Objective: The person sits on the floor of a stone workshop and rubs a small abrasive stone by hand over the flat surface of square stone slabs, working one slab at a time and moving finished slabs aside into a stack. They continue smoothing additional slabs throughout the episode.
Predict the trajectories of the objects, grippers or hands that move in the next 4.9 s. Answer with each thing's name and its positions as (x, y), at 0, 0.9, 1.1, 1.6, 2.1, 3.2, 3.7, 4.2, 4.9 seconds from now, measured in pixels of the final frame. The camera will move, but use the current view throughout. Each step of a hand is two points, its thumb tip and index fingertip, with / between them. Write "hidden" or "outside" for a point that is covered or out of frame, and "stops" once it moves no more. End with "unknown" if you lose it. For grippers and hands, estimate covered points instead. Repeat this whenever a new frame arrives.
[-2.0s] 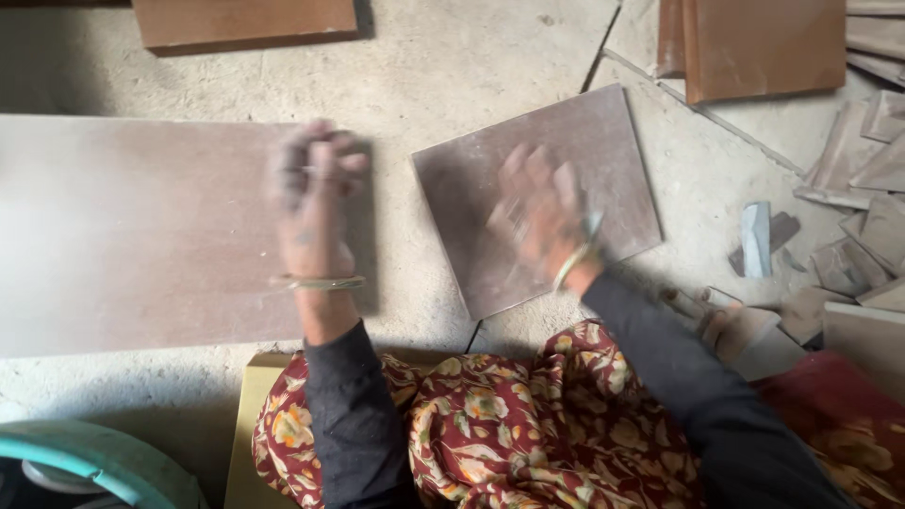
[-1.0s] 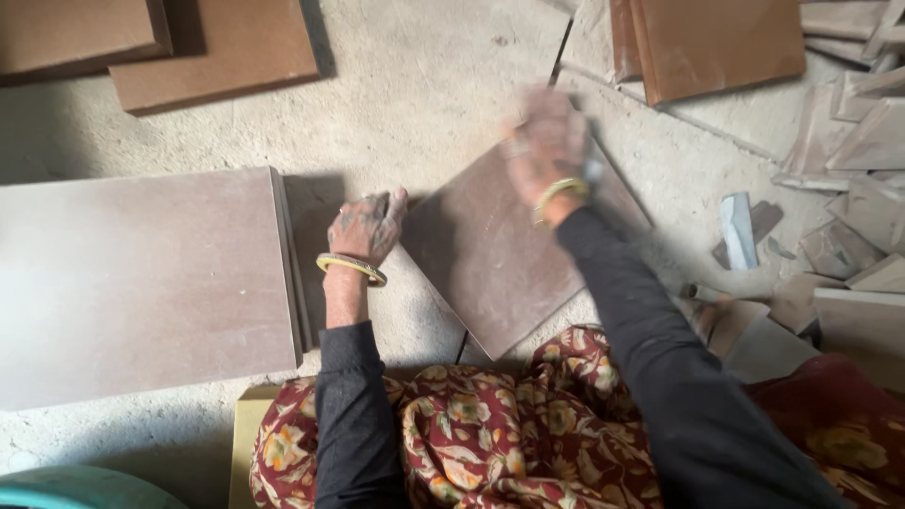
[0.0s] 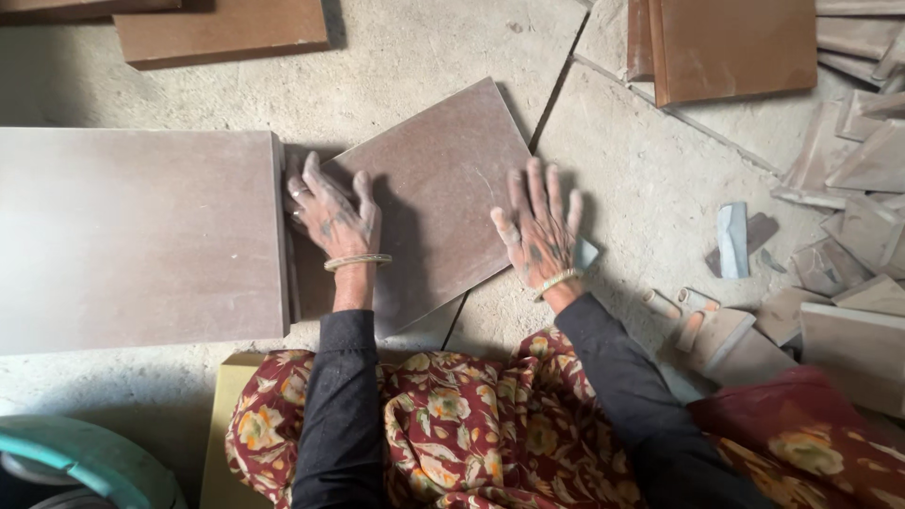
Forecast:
dusty pinkish-brown square stone slab: (436, 205) (457, 210) (457, 209) (456, 209) (458, 209) (457, 206) stops
small blue-grey abrasive stone: (580, 254) hidden hidden hidden hidden hidden (549, 110) (551, 158) hidden
left hand: (363, 173)/(310, 153) (370, 164)/(326, 142) (371, 167)/(328, 144) (371, 166)/(329, 146) (372, 165)/(329, 146) (356, 161)/(330, 138) (358, 155)/(330, 132) (360, 143)/(328, 119) (358, 147)/(329, 126)
right hand: (493, 207)/(516, 161) (500, 118)/(505, 76) (511, 106)/(531, 55) (516, 78)/(539, 28) (528, 160)/(548, 116) (489, 98)/(527, 60) (516, 123)/(558, 87) (534, 151)/(574, 115) (520, 68)/(538, 23)

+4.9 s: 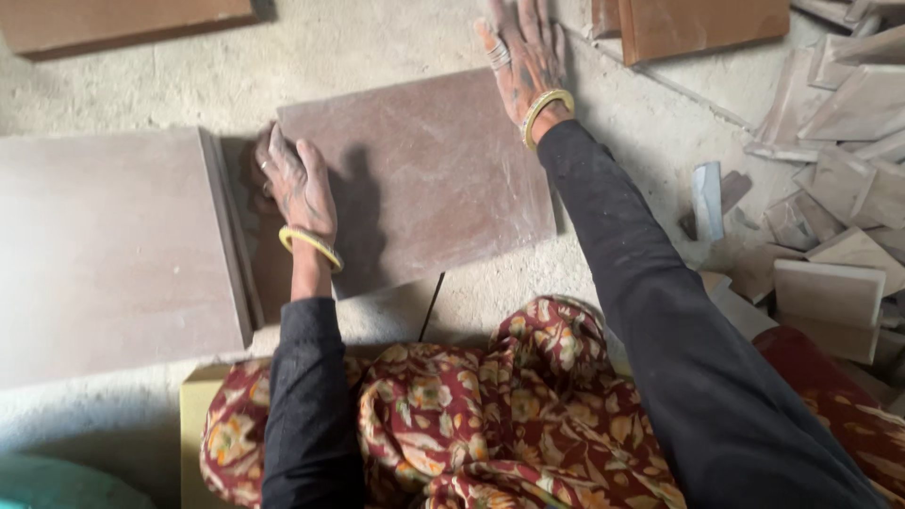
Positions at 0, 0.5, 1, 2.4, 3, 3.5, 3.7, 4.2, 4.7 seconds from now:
dusty pinkish-brown square stone slab: (421, 181) (438, 179) (449, 174) stops
left hand: (306, 131)/(271, 108) (328, 173)/(281, 139) (356, 208)/(309, 176) (276, 182)/(286, 158) (83, 202)/(133, 176) (88, 168)/(145, 136) (53, 190)/(113, 158) outside/(3, 168) outside
right hand: (476, 29)/outside (486, 88)/(507, 37) (458, 92)/(481, 37) (441, 209)/(444, 159) (439, 161)/(446, 110) (381, 232)/(359, 172) (375, 277)/(373, 213) (386, 250)/(398, 189) (419, 215)/(425, 165)

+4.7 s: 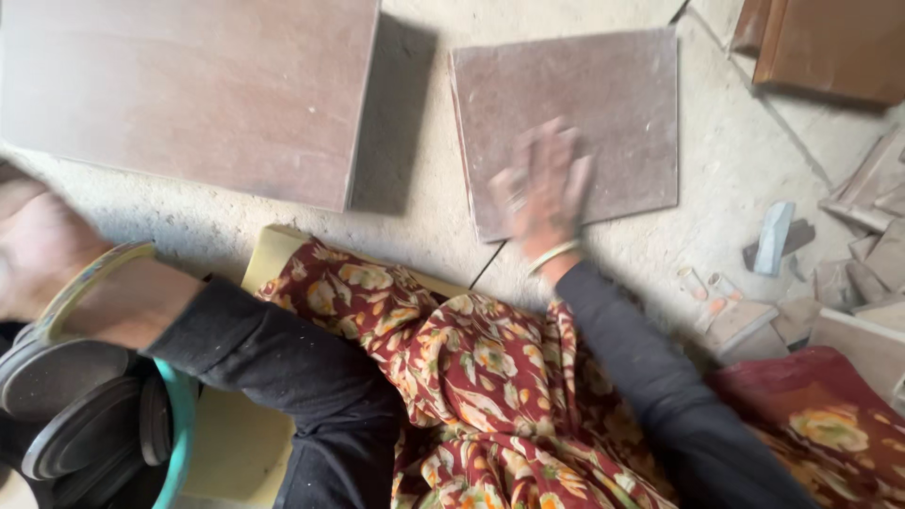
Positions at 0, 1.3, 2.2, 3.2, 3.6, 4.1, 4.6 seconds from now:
small blue-grey abrasive stone: hidden hidden hidden (454, 238) (582, 215) hidden hidden
left hand: outside (6, 76)/(43, 33) (98, 46)/(143, 24) (113, 52)/(154, 40) (91, 70)/(133, 57) (113, 60)/(151, 47) (137, 36)/(174, 21)
right hand: (508, 168)/(533, 121) (439, 178)/(456, 131) (474, 187)/(496, 149) (442, 266)/(428, 199) (554, 228)/(562, 170) (483, 262)/(476, 196) (641, 124)/(670, 96)

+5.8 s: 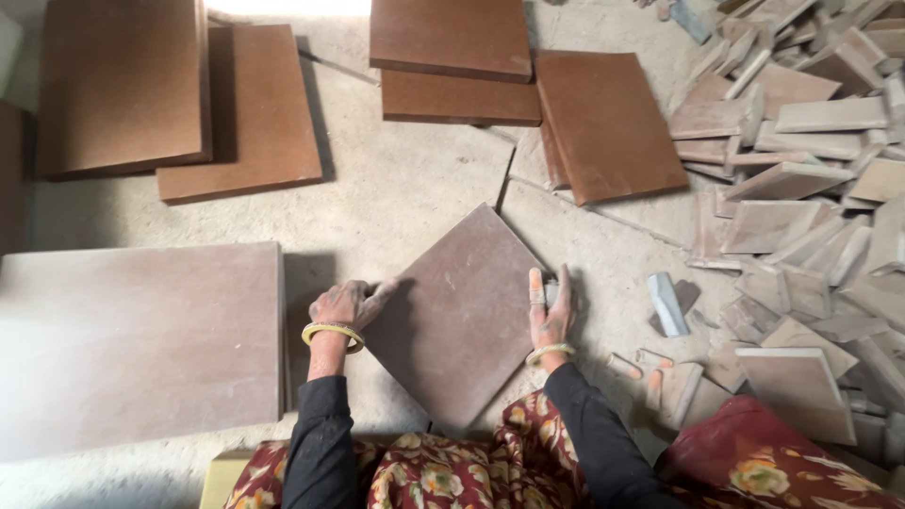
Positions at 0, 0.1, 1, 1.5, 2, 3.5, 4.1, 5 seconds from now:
dusty pinkish-brown square stone slab: (461, 311) (458, 317) (448, 286) (453, 294) (455, 291) (443, 281) stops
small blue-grey abrasive stone: (552, 291) (552, 286) hidden hidden (484, 246) hidden hidden hidden
left hand: (399, 284)/(372, 298) (415, 293)/(388, 309) (388, 310)/(363, 322) (399, 331)/(379, 316) (397, 329)/(379, 324) (311, 326)/(283, 303) (322, 317)/(293, 293) (333, 306)/(311, 283)
right hand: (538, 277)/(570, 260) (529, 273)/(559, 257) (434, 265)/(435, 227) (461, 240)/(477, 209) (472, 260)/(487, 225) (388, 242)/(413, 204) (404, 367)/(403, 298) (350, 290)/(358, 230)

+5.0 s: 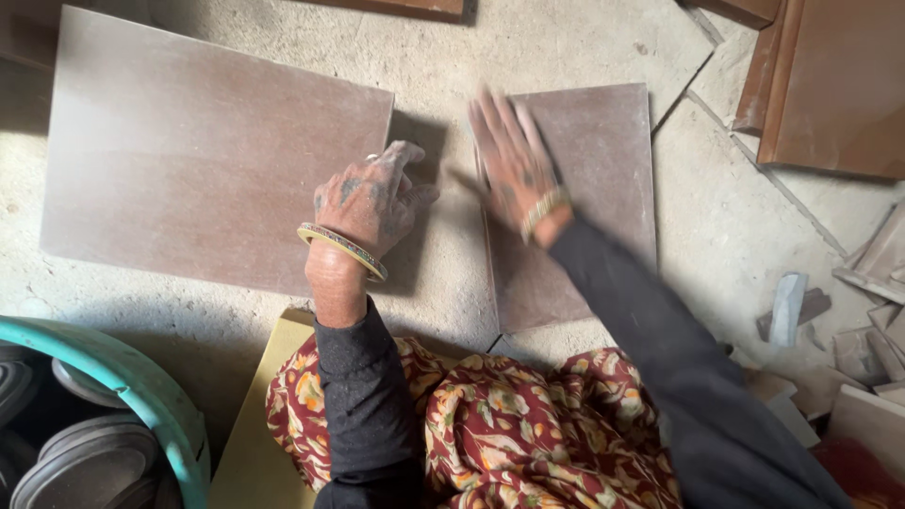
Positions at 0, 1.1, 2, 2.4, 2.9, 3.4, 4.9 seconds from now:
small blue-grey abrasive stone: hidden hidden (626, 169) (618, 230) hidden hidden hidden
left hand: (434, 193)/(414, 156) (450, 206)/(437, 173) (479, 227)/(459, 203) (484, 232)/(465, 194) (481, 222)/(468, 180) (468, 209)/(453, 164) (191, 120)/(197, 114)
right hand: (449, 174)/(476, 100) (478, 138)/(504, 86) (581, 187)/(635, 149) (577, 261)/(630, 211) (530, 303)/(561, 216) (511, 206)/(547, 137) (452, 171)/(474, 99)

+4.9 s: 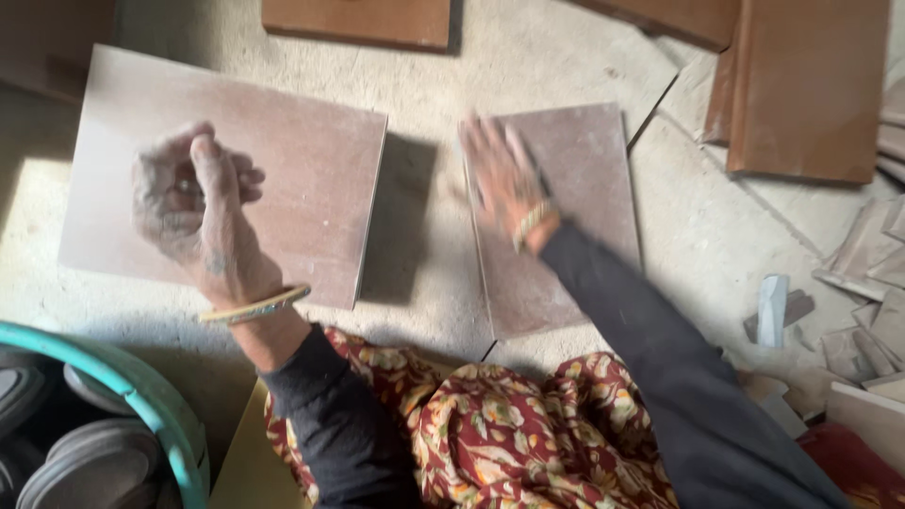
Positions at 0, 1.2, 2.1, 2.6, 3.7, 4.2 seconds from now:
left hand: (203, 138)/(208, 135) (310, 123)/(381, 67) (322, 110)/(365, 98) (334, 109)/(369, 107) (339, 115)/(366, 119) (338, 106)/(366, 113)
right hand: (443, 189)/(461, 123) (459, 242)/(473, 182) (481, 142)/(527, 96) (512, 141)/(568, 109) (564, 242)/(618, 205) (570, 233)/(619, 194)

